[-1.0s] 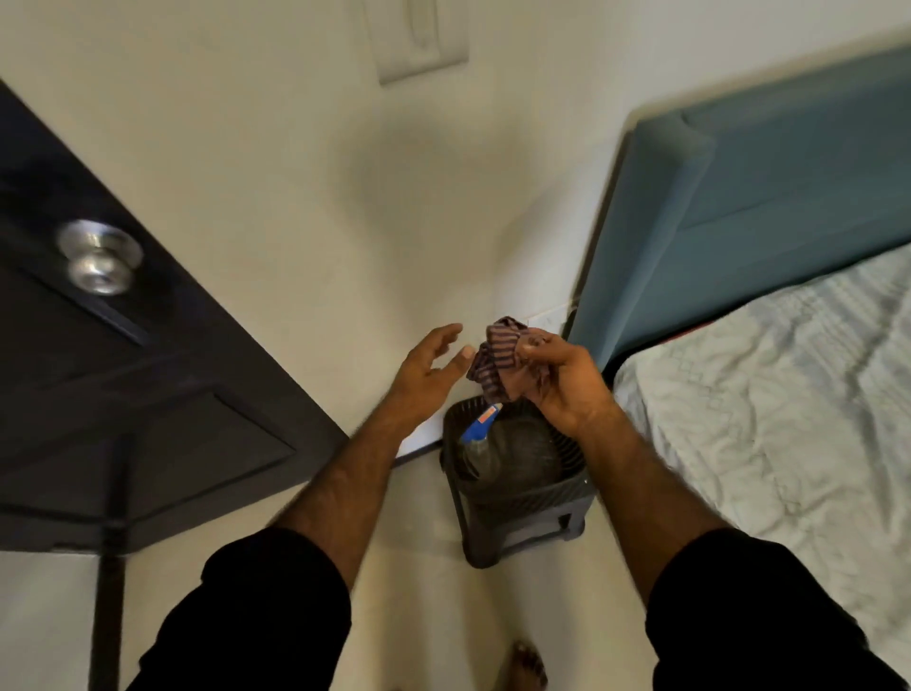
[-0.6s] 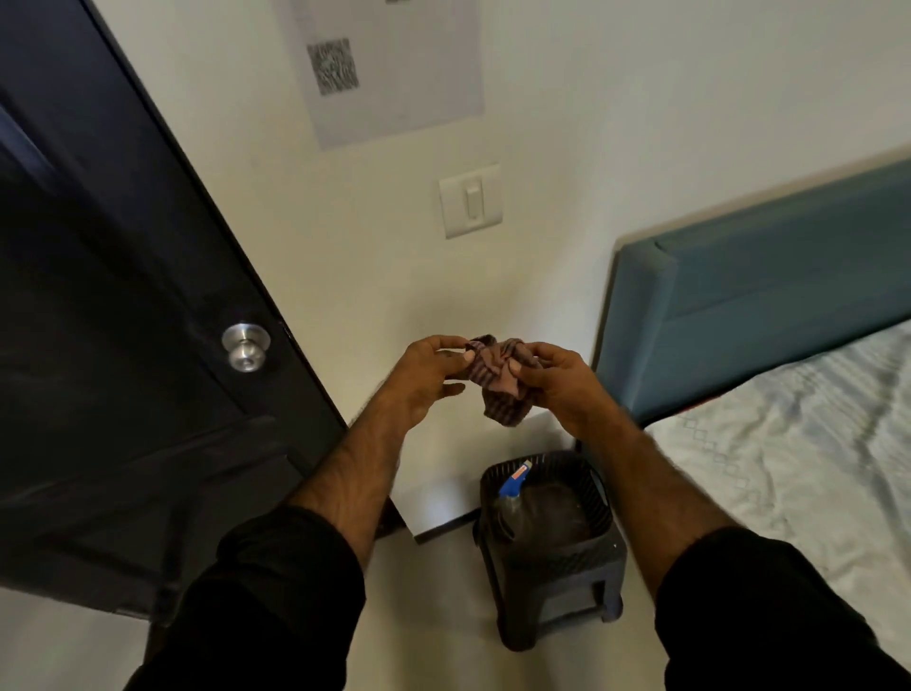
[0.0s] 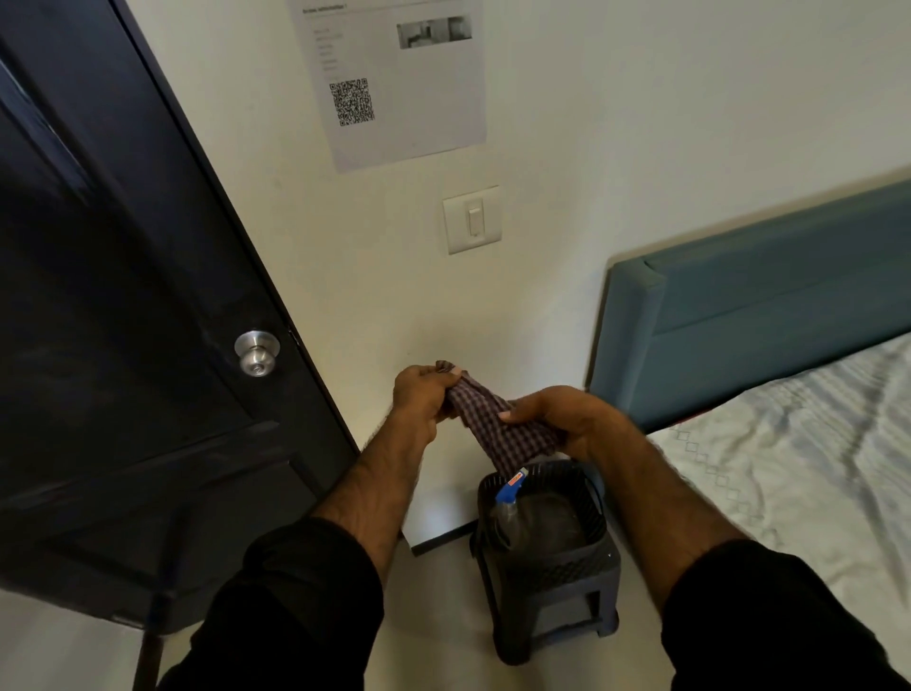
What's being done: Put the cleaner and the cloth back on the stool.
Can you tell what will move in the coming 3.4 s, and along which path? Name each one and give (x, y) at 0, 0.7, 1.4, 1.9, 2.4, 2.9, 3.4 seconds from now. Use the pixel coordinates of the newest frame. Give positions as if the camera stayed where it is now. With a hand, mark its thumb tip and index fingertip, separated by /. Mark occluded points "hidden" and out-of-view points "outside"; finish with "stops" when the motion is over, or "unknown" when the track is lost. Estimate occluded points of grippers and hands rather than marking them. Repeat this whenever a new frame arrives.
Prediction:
checked maroon cloth: (495, 423) (525, 424) (542, 405) (559, 444) (592, 541) (572, 532) (578, 545)
left hand: (459, 375)/(446, 375) (511, 394)/(508, 347) (546, 377)/(536, 369) (549, 430)/(543, 423) (568, 513)/(561, 506) (554, 521)/(547, 505) (565, 543)/(560, 541)
right hand: (503, 425)/(505, 419) (550, 413)/(517, 354) (571, 375)/(570, 356) (597, 427)/(589, 420) (613, 514)/(609, 507) (589, 516)/(584, 505) (586, 543)/(588, 546)

